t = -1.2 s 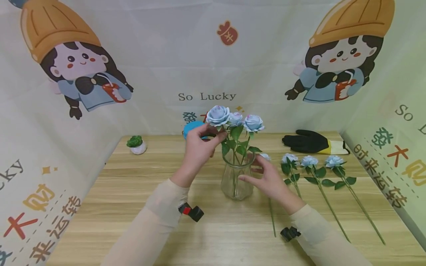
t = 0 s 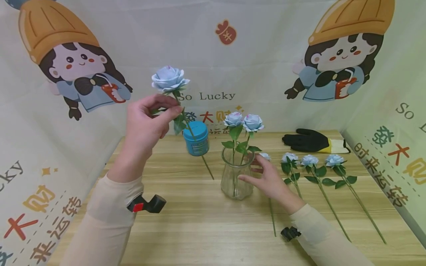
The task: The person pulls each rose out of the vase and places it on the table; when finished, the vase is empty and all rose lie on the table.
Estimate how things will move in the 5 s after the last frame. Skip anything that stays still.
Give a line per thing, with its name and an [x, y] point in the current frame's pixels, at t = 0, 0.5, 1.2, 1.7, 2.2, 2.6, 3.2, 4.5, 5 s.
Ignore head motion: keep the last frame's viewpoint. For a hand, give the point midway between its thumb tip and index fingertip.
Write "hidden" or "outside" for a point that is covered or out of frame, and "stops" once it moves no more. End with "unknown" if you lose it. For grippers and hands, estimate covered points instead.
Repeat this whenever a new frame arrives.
pale blue artificial rose: [184, 120] [193, 160] [197, 179] [201, 189] [205, 195] stops
left hand: [178, 109] [188, 145] [190, 161] [194, 168] [199, 174] [198, 175] [192, 162] [226, 142] [229, 146]

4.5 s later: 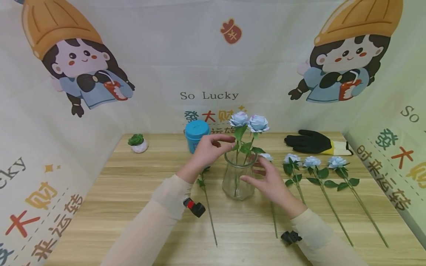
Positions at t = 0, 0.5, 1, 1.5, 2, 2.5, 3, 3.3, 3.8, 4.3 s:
pale blue artificial rose: [238, 147] [239, 151] [239, 154] [236, 152] [235, 148] [233, 139] [231, 128] [227, 119] [212, 104] [183, 106]
left hand: [228, 142] [232, 146] [230, 147] [229, 146] [228, 140] [227, 131] [223, 119] [220, 110] [202, 96] [175, 100]

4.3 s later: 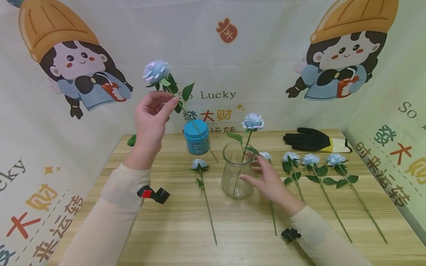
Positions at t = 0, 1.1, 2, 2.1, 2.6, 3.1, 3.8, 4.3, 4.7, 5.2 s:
pale blue artificial rose: [180, 106] [170, 177] [170, 194] [170, 194] [170, 164] stops
left hand: [172, 100] [167, 160] [171, 175] [171, 176] [171, 160] [210, 139] [231, 135] [239, 143] [240, 144] [236, 139]

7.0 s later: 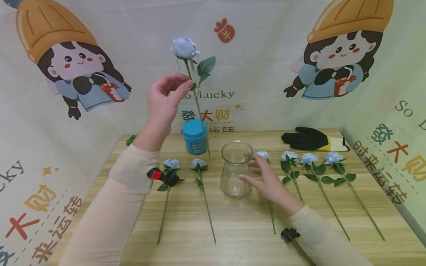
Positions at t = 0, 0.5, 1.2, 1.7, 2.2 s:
pale blue artificial rose: [194, 90] [166, 125] [135, 171] [133, 189] [136, 196]
left hand: [187, 85] [164, 112] [139, 150] [135, 169] [139, 175]

